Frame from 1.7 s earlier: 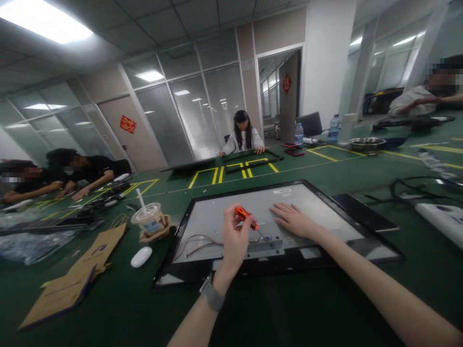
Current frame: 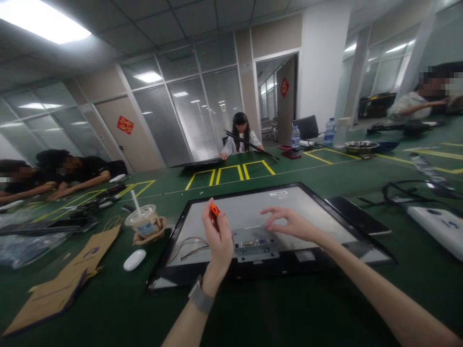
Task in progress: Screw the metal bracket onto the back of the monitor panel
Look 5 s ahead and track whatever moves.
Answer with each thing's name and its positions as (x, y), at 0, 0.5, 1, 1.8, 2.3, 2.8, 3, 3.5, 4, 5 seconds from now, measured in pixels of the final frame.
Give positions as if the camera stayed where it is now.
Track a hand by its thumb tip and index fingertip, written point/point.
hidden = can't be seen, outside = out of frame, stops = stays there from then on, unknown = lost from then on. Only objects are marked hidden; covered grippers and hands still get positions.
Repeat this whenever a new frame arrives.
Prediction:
orange and black screwdriver: (219, 218) (214, 223) (216, 223) (218, 224) (219, 225) stops
left hand: (221, 213)/(214, 202) (210, 207)/(210, 201) (213, 207)/(214, 202) (215, 207)/(216, 203) stops
right hand: (268, 229)/(266, 231) (269, 251)/(266, 256) (270, 250)/(268, 256) (273, 246)/(273, 255) (271, 246)/(259, 233) (272, 248)/(262, 246) (271, 248)/(268, 253) (270, 245)/(271, 252) (263, 236)/(268, 236) (270, 248)/(268, 253)

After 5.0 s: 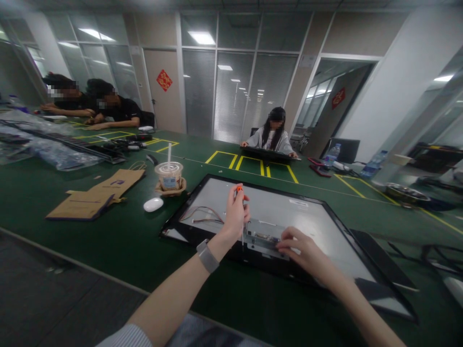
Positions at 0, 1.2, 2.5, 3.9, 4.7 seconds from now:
orange and black screwdriver: (241, 210) (242, 212) (243, 215) (243, 216) (263, 212)
left hand: (244, 191)/(244, 188) (244, 193)/(244, 189) (245, 193)/(244, 190) (247, 193)/(245, 192) (261, 196)/(257, 188)
right hand: (282, 248)/(277, 251) (287, 249)/(280, 254) (289, 249)/(280, 254) (288, 251)/(279, 254) (291, 252)/(280, 256)

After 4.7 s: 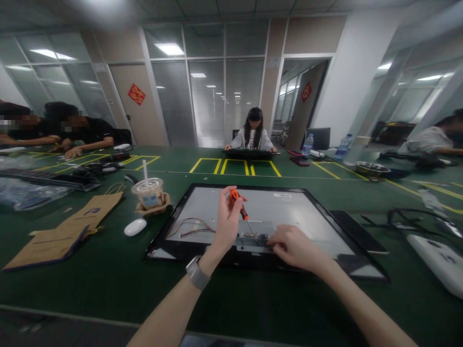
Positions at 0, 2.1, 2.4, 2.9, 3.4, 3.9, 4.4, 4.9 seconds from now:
orange and black screwdriver: (244, 213) (278, 220) (276, 222) (272, 219) (272, 221) (269, 222) stops
left hand: (240, 198)/(236, 190) (284, 208)/(300, 207) (288, 208)/(293, 207) (278, 204)/(286, 201) (282, 206)/(293, 203) (281, 201)/(294, 207) (278, 204)/(294, 202) (275, 202)/(290, 201)

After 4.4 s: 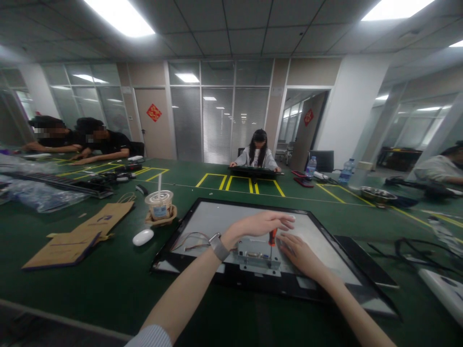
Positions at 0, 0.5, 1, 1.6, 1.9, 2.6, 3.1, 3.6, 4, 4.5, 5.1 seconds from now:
orange and black screwdriver: (272, 242) (271, 240) (271, 241) (272, 241) (270, 238) (282, 241) (281, 239) (279, 239) (277, 236) (280, 236) (283, 241)
left hand: (282, 223)/(297, 222) (279, 221)/(294, 221) (280, 222)/(295, 222) (290, 219)/(296, 224) (278, 212)/(286, 219) (290, 231)/(298, 225) (288, 221)/(296, 222) (291, 222)/(292, 221) (283, 217)/(286, 217) (285, 220)/(292, 220) (295, 231)/(299, 230)

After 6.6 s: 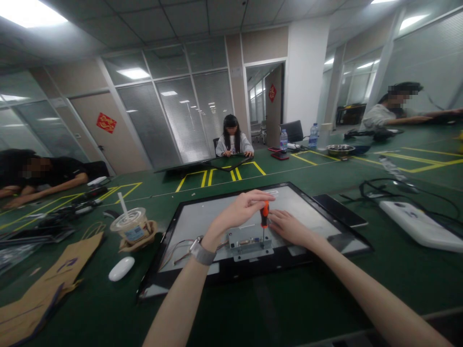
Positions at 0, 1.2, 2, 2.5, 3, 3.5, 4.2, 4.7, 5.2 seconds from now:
orange and black screwdriver: (265, 222) (258, 223) (258, 223) (257, 223) (256, 222) (258, 221) (259, 222) (258, 220) (255, 221)
left hand: (266, 203)/(279, 201) (261, 200)/(259, 213) (265, 201)/(257, 212) (269, 202)/(257, 216) (254, 202)/(258, 202) (268, 201)/(259, 201) (264, 200)/(267, 201) (264, 199)/(267, 199) (258, 199)/(260, 204)

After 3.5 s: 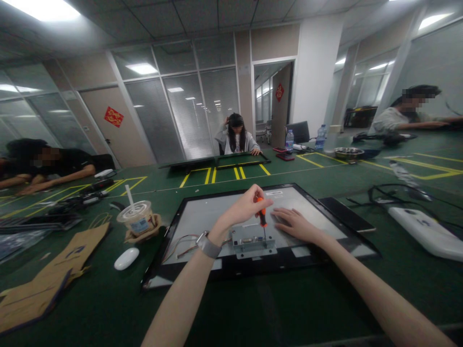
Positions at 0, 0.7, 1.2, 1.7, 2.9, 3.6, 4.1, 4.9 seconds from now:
left hand: (274, 201)/(265, 200) (270, 199)/(272, 200) (270, 198)/(273, 198) (263, 198)/(265, 203) (269, 205)/(271, 196) (272, 204)/(271, 206) (273, 203)/(272, 210) (263, 202)/(259, 212)

